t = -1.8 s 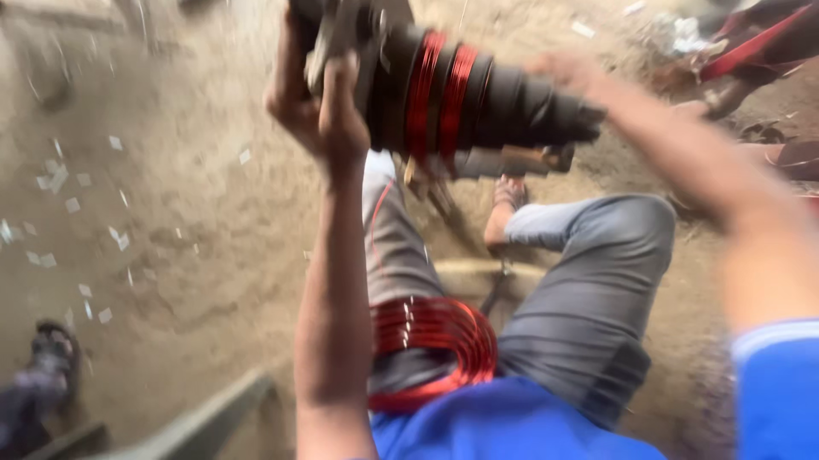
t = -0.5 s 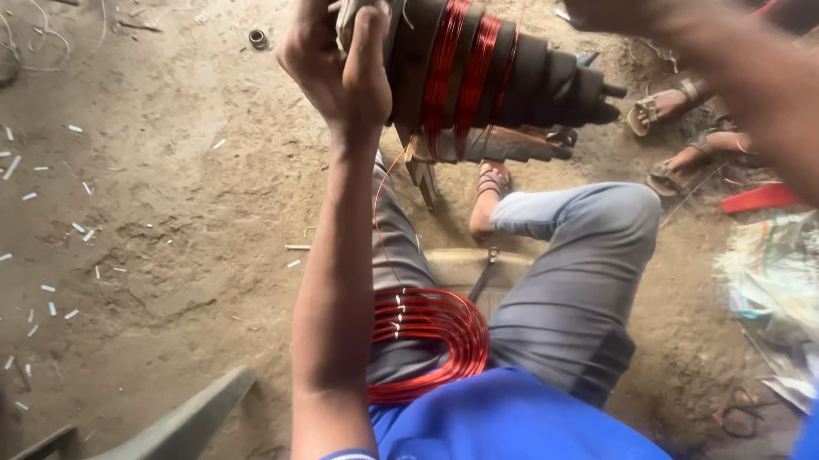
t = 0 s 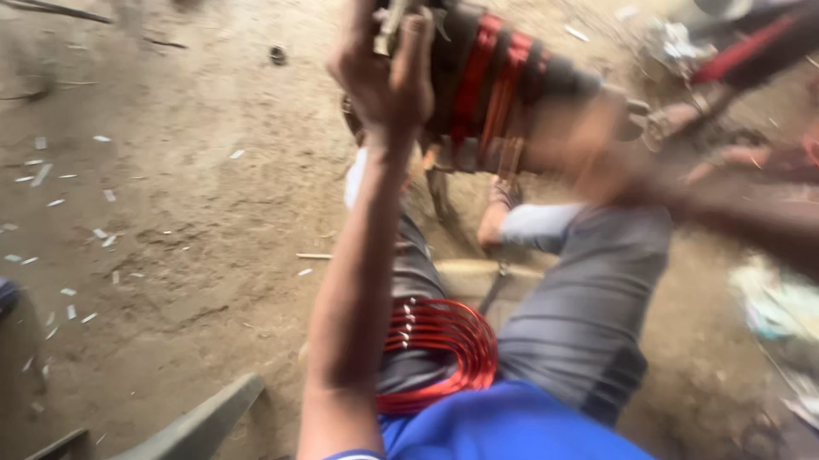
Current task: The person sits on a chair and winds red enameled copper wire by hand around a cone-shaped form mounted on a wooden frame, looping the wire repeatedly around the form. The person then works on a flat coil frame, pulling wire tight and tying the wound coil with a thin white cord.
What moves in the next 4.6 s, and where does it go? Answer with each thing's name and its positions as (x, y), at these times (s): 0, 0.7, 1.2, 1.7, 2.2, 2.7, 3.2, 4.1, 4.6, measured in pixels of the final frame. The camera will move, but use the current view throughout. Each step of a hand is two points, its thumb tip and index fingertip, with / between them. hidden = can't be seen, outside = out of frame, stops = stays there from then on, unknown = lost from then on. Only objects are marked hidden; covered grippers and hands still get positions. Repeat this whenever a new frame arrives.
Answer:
stepped cone winding form on wooden frame: (499, 92) (510, 92) (527, 83) (520, 85) (519, 80) (511, 79) (518, 75) (521, 85) (525, 87)
red enameled copper wire: (507, 87) (513, 87) (521, 77) (521, 77) (523, 70) (513, 67) (518, 70) (512, 81) (515, 84)
left hand: (415, 9)/outside (427, 2)/(419, 4) outside outside outside outside outside outside outside
right hand: (523, 195)/(524, 189) (560, 140)/(558, 130) (504, 250)/(496, 240) (492, 232)/(503, 226) (514, 131)/(526, 130) (562, 38)/(574, 37) (564, 101)/(560, 107) (509, 173)/(510, 166) (572, 75)/(580, 72)

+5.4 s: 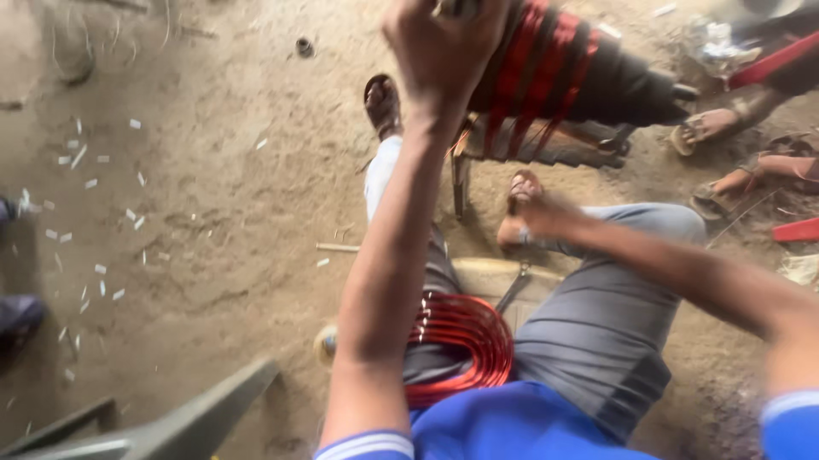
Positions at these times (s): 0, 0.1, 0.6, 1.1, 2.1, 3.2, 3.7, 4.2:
right hand: (521, 207)/(527, 204) (547, 224)/(545, 222) (515, 230)/(513, 227) (533, 172)/(530, 165) (623, 76)/(624, 64) (558, 182)/(546, 178) (513, 233)/(520, 227) (511, 204)/(516, 197)

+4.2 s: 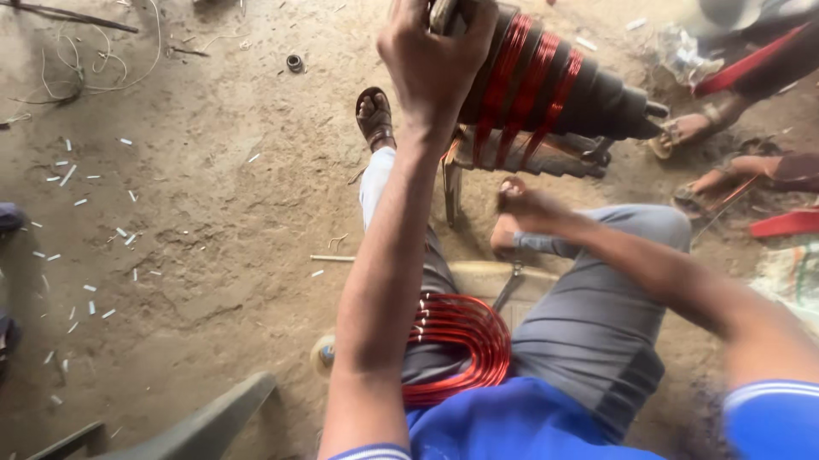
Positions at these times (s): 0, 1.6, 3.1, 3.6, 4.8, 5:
stepped cone winding form on wooden frame: (537, 92) hidden (532, 98) (519, 83) (496, 77) (502, 74)
red enameled copper wire: (534, 83) (535, 99) (522, 90) (510, 84) (480, 73) (484, 71)
right hand: (500, 210)/(504, 203) (578, 119)/(591, 110) (503, 212)/(505, 208) (498, 218)/(497, 213) (458, 209)/(462, 204) (488, 224)/(491, 223)

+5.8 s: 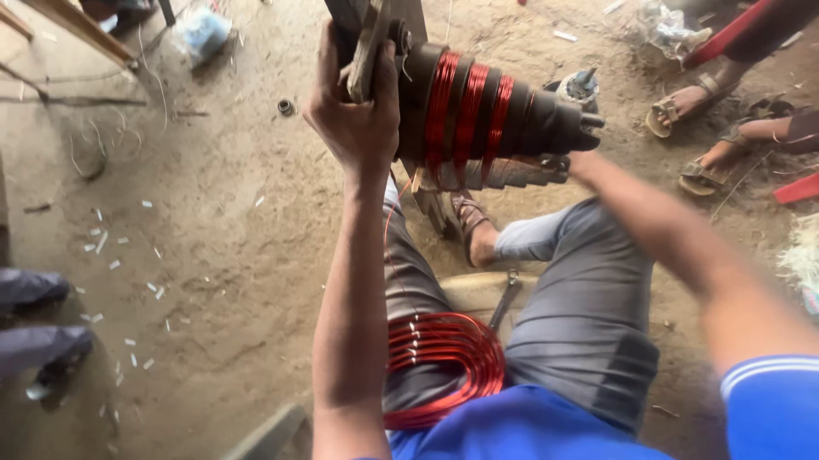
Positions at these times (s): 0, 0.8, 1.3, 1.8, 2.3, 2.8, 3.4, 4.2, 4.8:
stepped cone winding form on wooden frame: (467, 118) (453, 118) (457, 118) (450, 108) (447, 113) (433, 116) (447, 121) (450, 113) (440, 116)
red enameled copper wire: (470, 112) (465, 108) (461, 105) (462, 97) (462, 106) (449, 106) (464, 110) (471, 94) (465, 98)
left hand: (382, 47)/(329, 11) (360, 45)/(332, 27) (370, 43)/(346, 40) (360, 38)/(306, 12) (364, 39)/(316, 5) (345, 44)/(288, 15) (360, 42)/(313, 9) (359, 46)/(333, 36) (348, 51)/(300, 28)

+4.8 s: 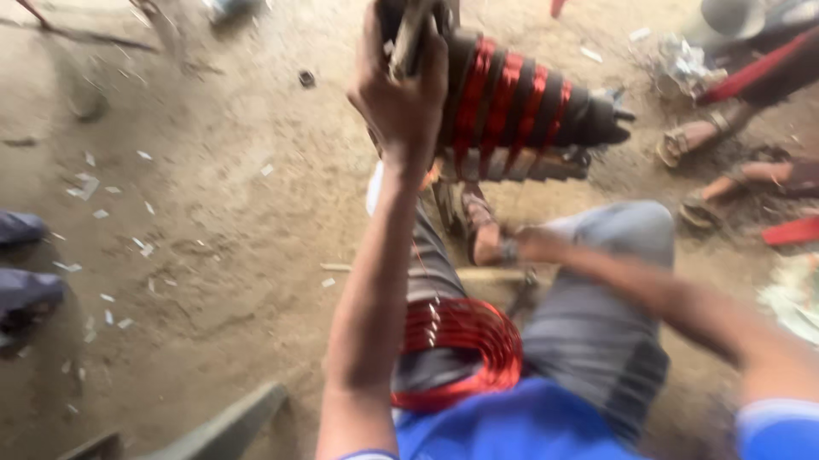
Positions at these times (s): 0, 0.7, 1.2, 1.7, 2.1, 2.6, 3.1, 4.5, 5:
left hand: (429, 26)/outside (439, 27)/(420, 12) (430, 27)/(409, 12) (426, 30)/(401, 6) (426, 22)/(403, 1) (442, 15)/outside (428, 15)/outside (432, 19)/outside (440, 11)/outside
right hand: (511, 237)/(509, 221) (589, 172)/(579, 157) (568, 180)/(558, 173) (582, 174)/(563, 155) (517, 239)/(506, 226) (514, 244)/(508, 238) (498, 240)/(500, 228) (539, 186)/(540, 178) (532, 200)/(532, 188)

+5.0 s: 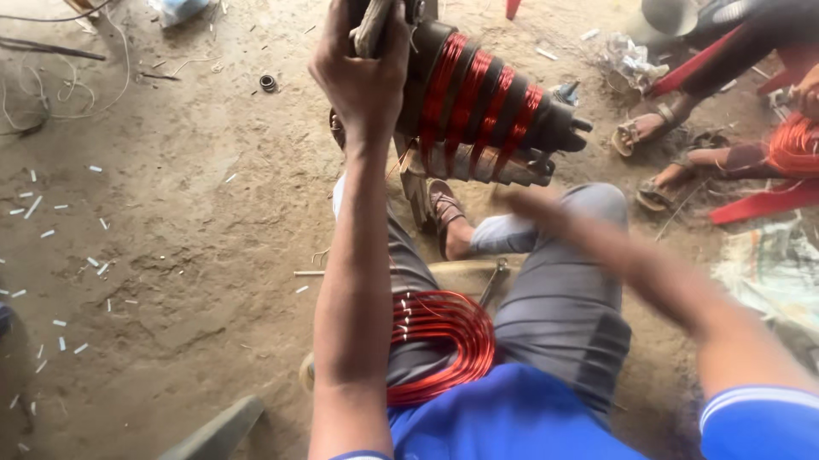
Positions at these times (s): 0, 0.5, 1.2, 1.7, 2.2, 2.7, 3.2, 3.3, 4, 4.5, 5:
stepped cone winding form on wooden frame: (467, 105) (470, 105) (482, 102) (458, 115) (438, 113) (440, 108) (442, 97) (444, 93) (460, 103) (445, 95) (431, 98)
red enameled copper wire: (468, 97) (469, 97) (479, 95) (451, 113) (424, 116) (419, 109) (433, 95) (439, 93) (450, 103) (442, 98) (424, 100)
left hand: (395, 12)/outside (402, 7)/outside (417, 9)/outside (385, 39)/outside (355, 54)/(308, 16) (354, 44)/(303, 8) (354, 32)/outside (359, 26)/outside (379, 33)/outside (369, 32)/outside (345, 34)/(300, 2)
right hand: (498, 196)/(497, 184) (500, 207)/(494, 200) (511, 203)/(514, 197) (485, 188)/(464, 171) (478, 192)/(458, 165) (480, 192)/(472, 184) (475, 226)/(482, 227) (494, 213)/(498, 217) (484, 224)/(476, 220) (520, 77)/(511, 64) (480, 250)/(477, 238)

